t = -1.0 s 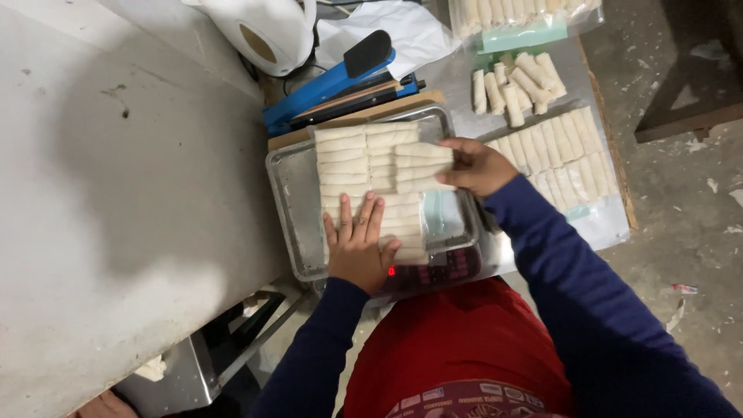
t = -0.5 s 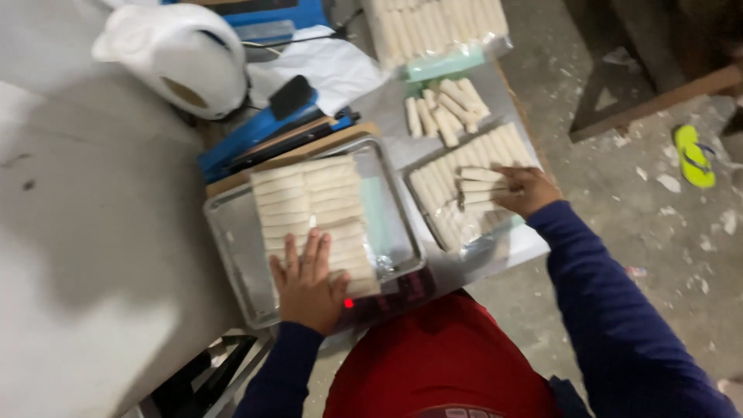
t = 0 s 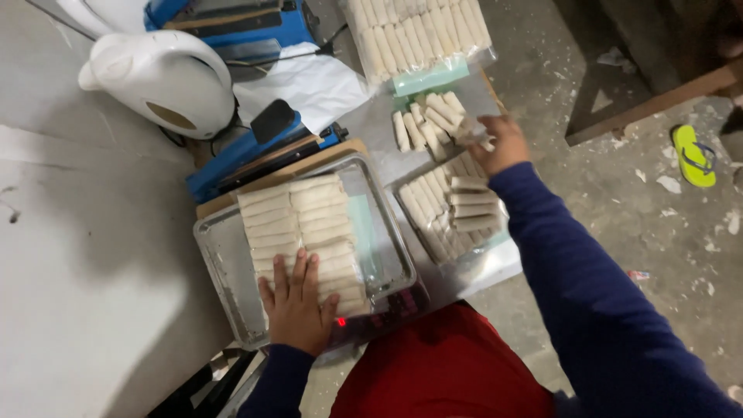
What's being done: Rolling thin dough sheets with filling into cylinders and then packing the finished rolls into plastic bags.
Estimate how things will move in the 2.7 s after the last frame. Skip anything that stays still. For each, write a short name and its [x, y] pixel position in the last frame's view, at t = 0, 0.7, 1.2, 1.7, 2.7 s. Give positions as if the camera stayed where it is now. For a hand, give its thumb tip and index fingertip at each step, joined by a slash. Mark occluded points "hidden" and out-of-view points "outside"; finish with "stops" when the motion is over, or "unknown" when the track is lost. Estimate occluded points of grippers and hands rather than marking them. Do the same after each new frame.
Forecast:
single spring roll: [471, 135] [440, 150] [341, 229] [327, 228] [321, 226]
right hand: [470, 145]/[482, 121] [452, 161]/[453, 150] [348, 237]/[340, 232] [351, 236]/[345, 233] [345, 228]/[340, 218]

